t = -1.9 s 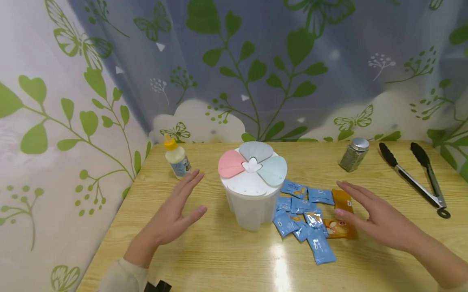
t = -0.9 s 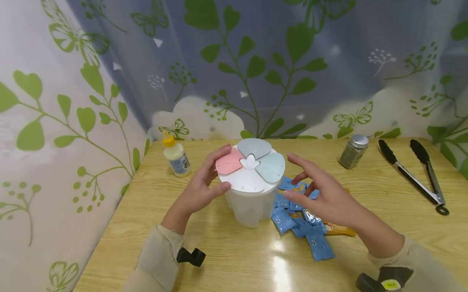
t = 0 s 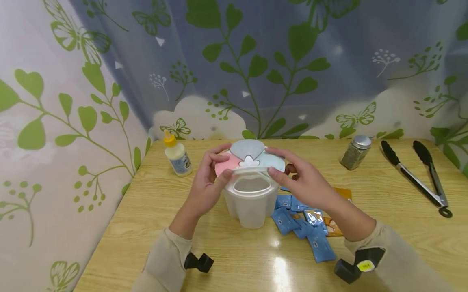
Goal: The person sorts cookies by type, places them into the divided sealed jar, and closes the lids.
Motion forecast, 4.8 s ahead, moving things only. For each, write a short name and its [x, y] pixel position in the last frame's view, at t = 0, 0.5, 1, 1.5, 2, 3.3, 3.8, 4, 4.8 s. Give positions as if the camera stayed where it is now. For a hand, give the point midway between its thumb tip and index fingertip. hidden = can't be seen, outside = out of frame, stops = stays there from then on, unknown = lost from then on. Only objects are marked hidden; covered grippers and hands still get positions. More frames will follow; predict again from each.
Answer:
orange cookie packet: [343, 196] [343, 196] [343, 196] [343, 196] [343, 196] [351, 199] [346, 194] [339, 193] [297, 181]
right hand: [266, 161] [264, 157] [287, 166] [310, 182] [329, 192] [345, 188] [343, 183] [335, 181] [298, 168]

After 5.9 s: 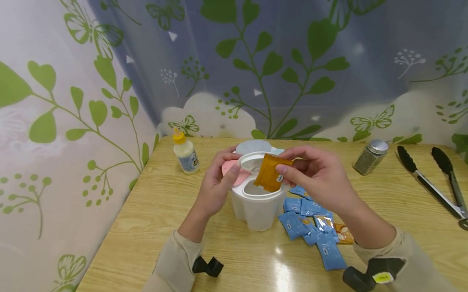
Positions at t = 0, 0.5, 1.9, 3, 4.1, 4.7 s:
orange cookie packet: [346, 235] [346, 235] [346, 235] [352, 234] [347, 222] [325, 196]
right hand: [279, 164] [280, 172] [338, 207] [342, 225] [344, 209] [326, 187]

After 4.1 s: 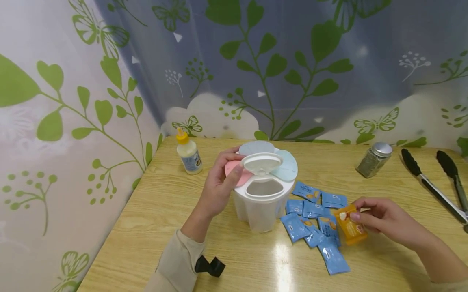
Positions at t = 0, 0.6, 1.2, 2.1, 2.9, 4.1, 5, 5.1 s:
orange cookie packet: [350, 225] [328, 198] [294, 177] [269, 185] hidden hidden hidden hidden
left hand: [242, 163] [242, 163] [243, 162] [243, 163] [243, 162] [249, 170] [237, 163] [234, 161]
right hand: [346, 212] [329, 189] [299, 168] [281, 177] [282, 176] [280, 167] [287, 162] [288, 165]

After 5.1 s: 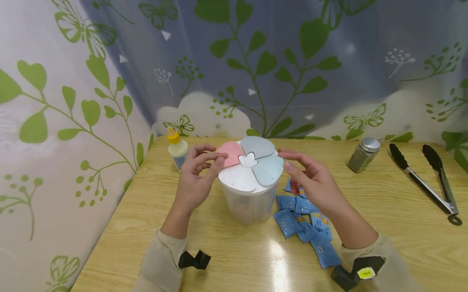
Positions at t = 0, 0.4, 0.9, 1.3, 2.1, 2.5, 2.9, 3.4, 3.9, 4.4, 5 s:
divided plastic jar with pastel flip lids: [250, 180] [250, 187] stops
blue cookie packet: [324, 197] [324, 197] [324, 197] [324, 197] [324, 197] [324, 197] [324, 197] [324, 197] [324, 197] [325, 196] [333, 194]
left hand: [225, 159] [231, 160] [233, 162] [239, 177] [235, 163] stops
right hand: [279, 162] [274, 179] [271, 176] [269, 177] [270, 165] [278, 163] [295, 172] [310, 182] [317, 184] [319, 190] [326, 187]

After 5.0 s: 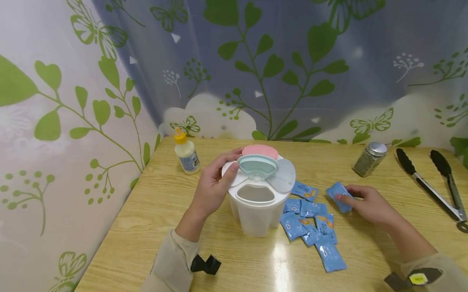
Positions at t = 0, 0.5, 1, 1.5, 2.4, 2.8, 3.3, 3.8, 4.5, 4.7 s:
blue cookie packet: [340, 197] [336, 193] [332, 183] [299, 172] [263, 191] hidden hidden hidden hidden hidden
right hand: [331, 191] [329, 188] [326, 179] [298, 170] [269, 181] [283, 180] [307, 182] [306, 183] [300, 182] [300, 184]

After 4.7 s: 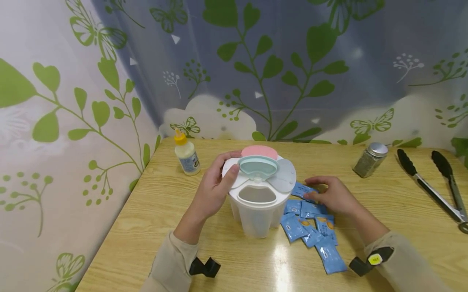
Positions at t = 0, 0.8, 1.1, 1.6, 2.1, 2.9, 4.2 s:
blue cookie packet: [304, 192] [311, 188] [311, 188] [321, 176] [280, 173] hidden hidden
right hand: [301, 185] [308, 185] [310, 187] [322, 178] [283, 181] [271, 187] [315, 200]

